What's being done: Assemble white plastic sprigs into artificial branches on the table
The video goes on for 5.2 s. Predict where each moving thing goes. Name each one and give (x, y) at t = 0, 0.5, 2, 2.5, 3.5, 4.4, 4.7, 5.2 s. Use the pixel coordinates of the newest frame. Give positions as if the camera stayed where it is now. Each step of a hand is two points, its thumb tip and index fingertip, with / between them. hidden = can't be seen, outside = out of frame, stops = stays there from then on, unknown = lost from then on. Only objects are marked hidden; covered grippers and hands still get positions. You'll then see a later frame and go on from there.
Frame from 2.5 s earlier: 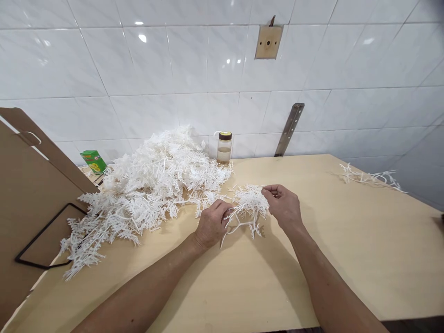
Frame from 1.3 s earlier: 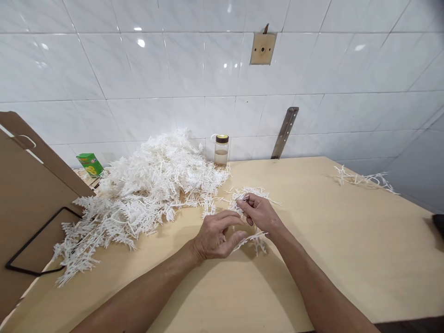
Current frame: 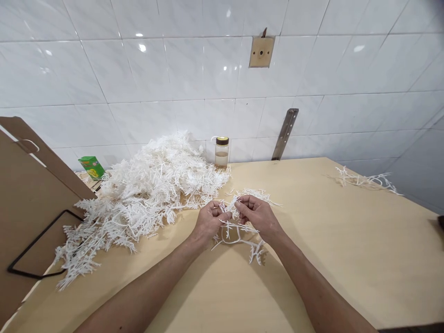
white plastic branch with forked twigs: (239, 236) (232, 237) (231, 231) (225, 252) (223, 249) (221, 248) stops
left hand: (235, 213)/(225, 208) (230, 208)/(223, 206) (227, 204)/(228, 209) (233, 221)/(232, 226) (231, 223)/(229, 227) (230, 218)/(230, 223) (225, 219)/(226, 224) (226, 214)/(226, 219)
right hand: (236, 204)/(237, 205) (234, 208)/(235, 205) (229, 219)/(232, 219) (239, 210)/(232, 207) (243, 207)/(240, 212) (237, 215)/(234, 218) (238, 213)/(236, 216) (234, 210)/(232, 212)

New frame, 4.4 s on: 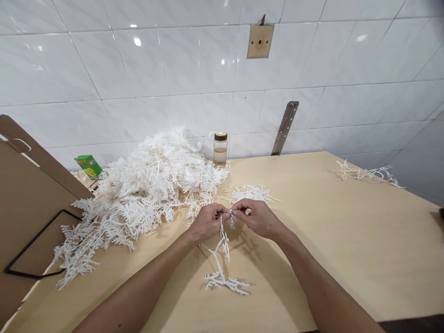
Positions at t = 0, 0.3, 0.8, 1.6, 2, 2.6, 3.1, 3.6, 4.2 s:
left hand: (229, 215)/(229, 220) (224, 216)/(225, 221) (225, 211)/(225, 216) (223, 218)/(225, 222) (224, 217)/(225, 219) (230, 210)/(223, 217) (228, 214)/(224, 219) (229, 208)/(224, 215) (224, 206)/(222, 213)
right hand: (236, 212)/(233, 214) (238, 209)/(235, 213) (233, 207)/(231, 209) (232, 215)/(230, 218) (246, 203)/(245, 207) (231, 212)/(227, 210) (232, 213)/(229, 216) (244, 201)/(245, 205) (228, 211)/(228, 214)

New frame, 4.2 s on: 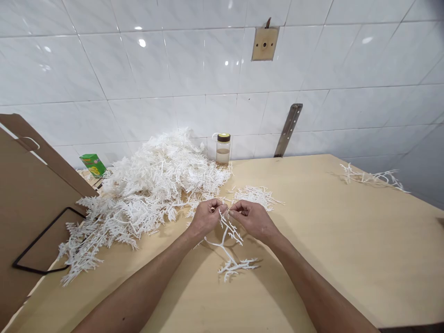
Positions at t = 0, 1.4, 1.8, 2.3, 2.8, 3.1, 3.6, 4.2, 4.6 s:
left hand: (227, 206)/(225, 214) (227, 209)/(227, 213) (230, 213)/(228, 200) (225, 209)/(222, 209) (229, 212)/(226, 211) (230, 212)/(229, 212) (226, 207)/(225, 209) (230, 212)/(228, 216) (233, 218)/(231, 219)
right hand: (231, 212)/(230, 215) (233, 216)/(233, 221) (238, 210)/(239, 212) (235, 207)/(239, 211) (233, 207)/(236, 211) (234, 206)/(237, 212) (229, 216)/(232, 219) (238, 206)/(236, 198) (234, 215)/(232, 219)

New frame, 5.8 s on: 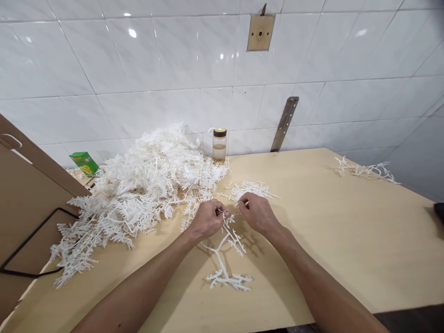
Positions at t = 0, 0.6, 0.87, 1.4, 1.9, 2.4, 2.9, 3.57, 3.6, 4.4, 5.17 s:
white plastic branch with forked twigs: (223, 242) (221, 237) (218, 241) (217, 242) (216, 242) (219, 238) (218, 235) (222, 236) (224, 235) (227, 232) (228, 232)
left hand: (227, 214)/(227, 217) (225, 210)/(226, 212) (223, 214)/(226, 216) (220, 213)/(225, 217) (221, 214)/(225, 217) (224, 206)/(226, 210) (225, 205)/(225, 208) (227, 205)/(226, 209) (226, 204)/(226, 208) (228, 203)/(223, 202) (228, 201)/(223, 208)
right hand: (243, 205)/(241, 208) (229, 209)/(227, 211) (234, 217)/(230, 220) (235, 216)/(233, 221) (234, 218)/(231, 222) (244, 200)/(244, 202) (233, 206)/(229, 206) (250, 195)/(250, 198) (249, 195)/(249, 197) (229, 207)/(231, 212) (231, 203)/(230, 202)

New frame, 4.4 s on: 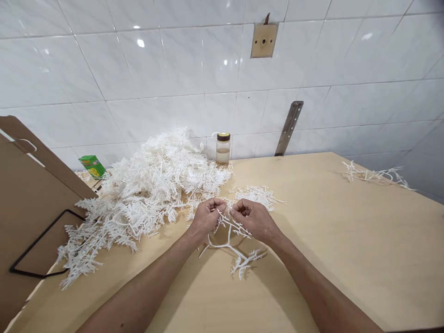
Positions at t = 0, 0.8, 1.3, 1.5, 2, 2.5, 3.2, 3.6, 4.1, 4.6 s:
white plastic branch with forked twigs: (230, 237) (231, 237) (231, 243) (230, 243) (230, 243) (227, 247) (226, 250) (225, 247) (226, 247) (228, 242)
left hand: (231, 207)/(226, 206) (231, 206)/(226, 212) (235, 209)/(230, 214) (235, 209)/(229, 215) (236, 212)/(231, 217) (233, 219)/(231, 222) (235, 220)/(232, 224) (239, 219)/(230, 223) (235, 216)/(229, 222) (234, 211)/(228, 216)
right hand: (232, 212)/(235, 216) (234, 207)/(233, 206) (233, 206)/(235, 212) (234, 205)/(237, 214) (234, 207)/(235, 215) (236, 214)/(239, 220) (238, 218)/(240, 222) (238, 216)/(237, 220) (250, 204)/(245, 205) (232, 212)/(232, 215)

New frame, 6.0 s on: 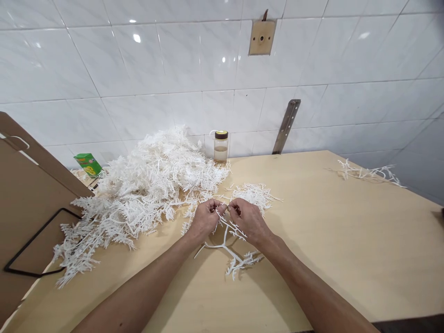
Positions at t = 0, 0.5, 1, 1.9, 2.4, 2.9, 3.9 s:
right hand: (232, 208)/(231, 212) (231, 211)/(230, 215) (251, 199)/(249, 199) (231, 208)/(229, 211) (231, 213)/(231, 217) (239, 207)/(237, 211) (227, 210)/(226, 212)

